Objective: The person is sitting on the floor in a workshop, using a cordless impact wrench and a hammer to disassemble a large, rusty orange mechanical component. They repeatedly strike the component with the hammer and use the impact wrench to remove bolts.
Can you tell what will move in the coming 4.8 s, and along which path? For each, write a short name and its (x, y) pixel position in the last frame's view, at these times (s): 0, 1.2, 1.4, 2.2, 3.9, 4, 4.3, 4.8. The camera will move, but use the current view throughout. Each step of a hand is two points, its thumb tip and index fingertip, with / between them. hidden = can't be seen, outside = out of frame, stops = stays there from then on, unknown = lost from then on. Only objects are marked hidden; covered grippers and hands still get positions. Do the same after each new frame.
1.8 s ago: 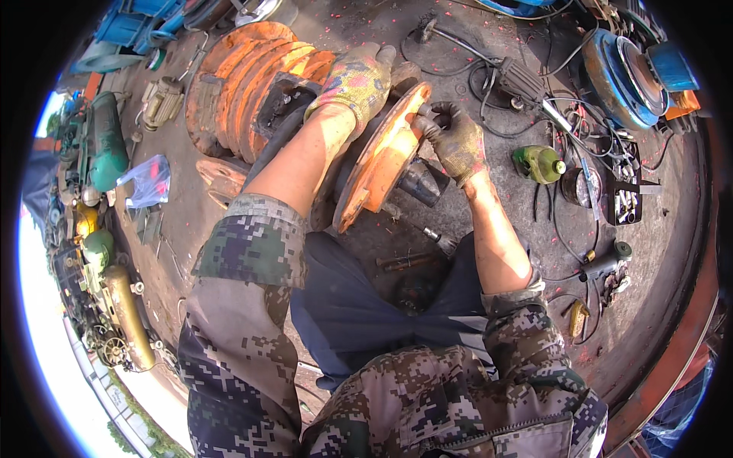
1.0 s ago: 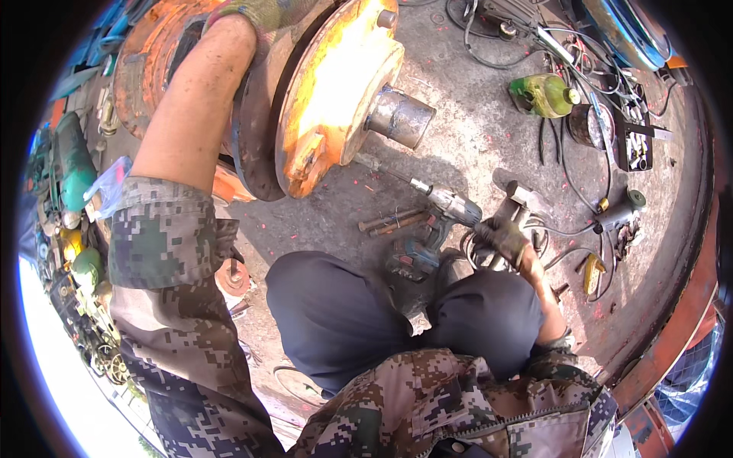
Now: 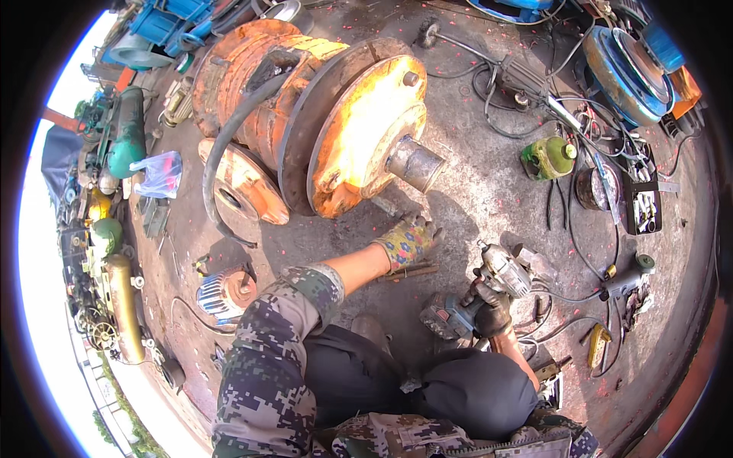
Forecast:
cordless impact wrench: (481, 295) (525, 218) (539, 148) (484, 159) (489, 173) (489, 173) (499, 174) (511, 152)
left hand: (431, 253)/(437, 234) (442, 186)/(434, 128) (372, 120)/(352, 56) (364, 120)/(349, 61) (364, 116)/(348, 62) (362, 115)/(346, 62) (332, 96)/(328, 70) (475, 116)/(468, 137)
right hand: (479, 286)/(480, 275) (546, 228)/(540, 197) (555, 146)/(535, 128) (494, 176)/(484, 169) (486, 177)/(485, 159) (486, 177)/(485, 159) (490, 177)/(486, 161) (502, 165)/(500, 149)

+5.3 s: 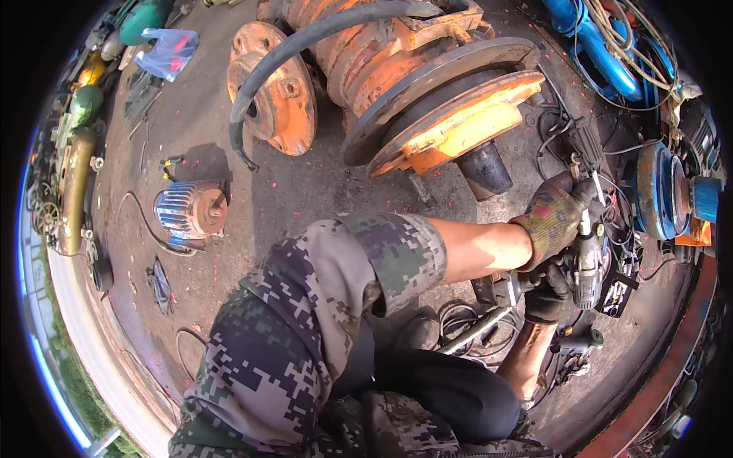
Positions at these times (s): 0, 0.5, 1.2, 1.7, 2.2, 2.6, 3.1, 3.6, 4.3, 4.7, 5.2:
cordless impact wrench: (573, 269) (434, 304) (444, 307) stops
short rusty socket-head bolt: hidden (528, 365) (528, 365) (524, 376) (504, 280) (451, 162) (452, 152) (442, 142) (451, 162) (489, 313) (500, 379)
left hand: (590, 183)/(587, 185) (447, 270)/(441, 271) (423, 259)/(420, 255) (429, 261)/(426, 256) (429, 278)/(426, 269) (410, 297)/(408, 283) (420, 312)/(415, 296) (431, 305)/(423, 294) (433, 304)/(418, 292) (418, 287)/(414, 278) (411, 275)/(412, 268)
right hand: (550, 265)/(552, 253) (433, 298)/(430, 286) (500, 364)/(502, 364) (516, 374)/(514, 379) (496, 295)/(496, 291) (452, 188)/(454, 183) (444, 159)/(464, 144) (432, 153)/(453, 144) (454, 186)/(468, 178) (476, 319)/(481, 319) (476, 370)/(481, 376)

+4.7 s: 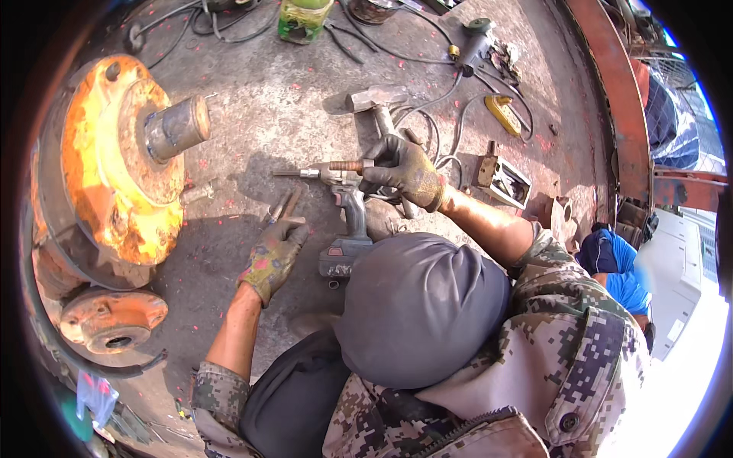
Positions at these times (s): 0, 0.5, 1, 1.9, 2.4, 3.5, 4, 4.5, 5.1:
metal-handled hammer: (384, 124) (384, 124) (384, 124) (384, 124) (384, 124) (357, 216) (206, 261) (356, 236) (266, 256)
short rusty socket-head bolt: (350, 166) (462, 166) (454, 143) stops
left hand: (313, 227)/(308, 224) (298, 231)/(297, 223) (282, 245)/(275, 222) (337, 277)/(335, 266) (328, 315)/(326, 290) (104, 106)/(101, 60) (104, 115)/(96, 81) (102, 107)/(104, 69) (105, 114)/(108, 77)
right hand: (371, 174)/(377, 165) (453, 180)/(464, 176) (489, 166)/(499, 166) (404, 150)/(411, 148) (425, 145)/(428, 151) (340, 236)/(342, 240) (183, 287)/(196, 293) (331, 242)/(333, 252) (240, 285)/(250, 286)

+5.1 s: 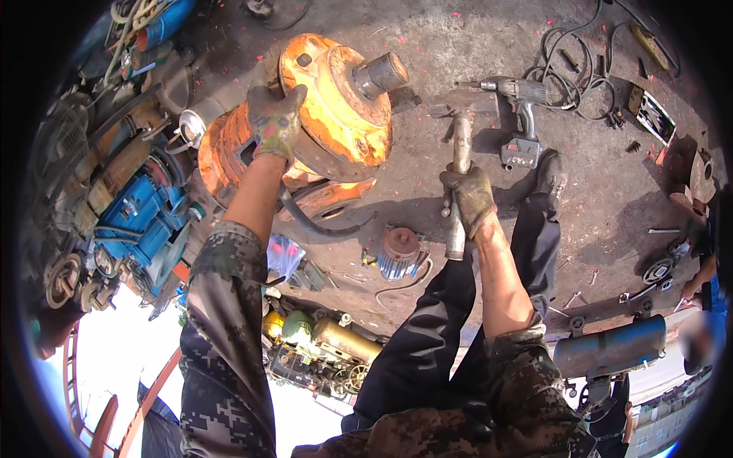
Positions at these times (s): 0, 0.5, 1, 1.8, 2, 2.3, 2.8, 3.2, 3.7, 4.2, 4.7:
metal-handled hammer: (462, 155) (429, 140) (448, 153) (456, 155) (467, 92) (445, 44) (367, 32) (421, 34) (367, 57) (446, 90) (492, 79)
left hand: (310, 88)/(286, 63) (311, 87)/(281, 63) (302, 88)/(278, 69) (300, 92)/(271, 71) (310, 94)/(270, 67) (315, 99)/(274, 73) (313, 99)/(278, 74) (315, 97)/(280, 69) (313, 99)/(278, 72) (302, 100)/(268, 75) (302, 92)/(275, 67)
right hand: (446, 173)/(451, 172) (424, 165)/(426, 166) (440, 165)/(443, 167) (437, 176)/(443, 178) (447, 112)/(448, 113) (445, 57)/(439, 63) (373, 64)/(376, 69) (410, 66)/(415, 70) (385, 82)/(390, 86) (423, 121)/(429, 120) (463, 97)/(468, 98)

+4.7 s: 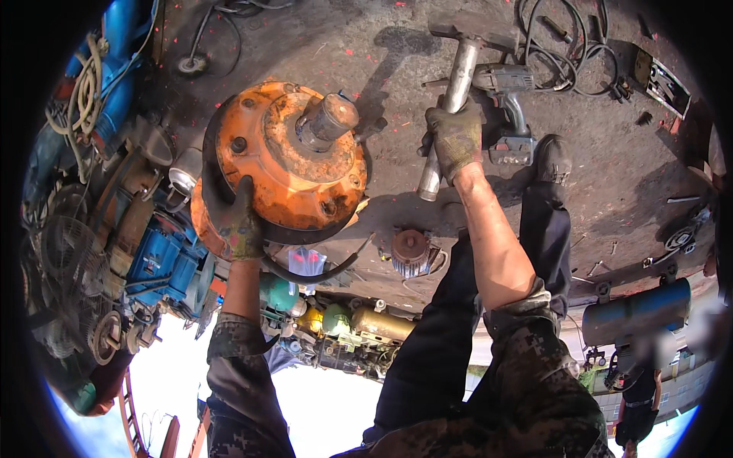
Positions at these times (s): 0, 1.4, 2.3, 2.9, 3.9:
cordless impact wrench: (510, 103) (510, 103) (510, 103) (510, 103) (529, 80)
metal-handled hammer: (456, 92) (390, 148) (436, 183) (460, 185) (506, 12)
left hand: (249, 175)/(217, 151) (246, 174)/(212, 157) (255, 166)/(231, 147) (258, 162)/(214, 145) (293, 240)/(248, 237)
right hand: (430, 112)/(437, 110) (394, 177)/(397, 176) (425, 224)/(431, 212) (471, 228)/(478, 218) (533, 76)/(547, 75)

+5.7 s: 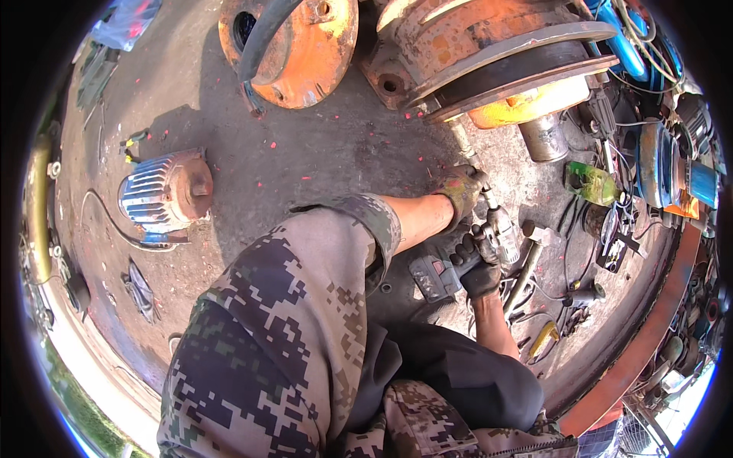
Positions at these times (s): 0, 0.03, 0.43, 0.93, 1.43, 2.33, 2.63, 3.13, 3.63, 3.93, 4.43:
left hand: (486, 177)/(483, 181) (485, 176)/(482, 181) (489, 173)/(482, 177) (483, 158)/(479, 158) (482, 147)/(481, 150) (482, 143)/(478, 146) (471, 141)/(471, 150) (464, 130)/(459, 136) (467, 136)/(465, 141) (473, 140)/(472, 145) (473, 142)/(476, 148)

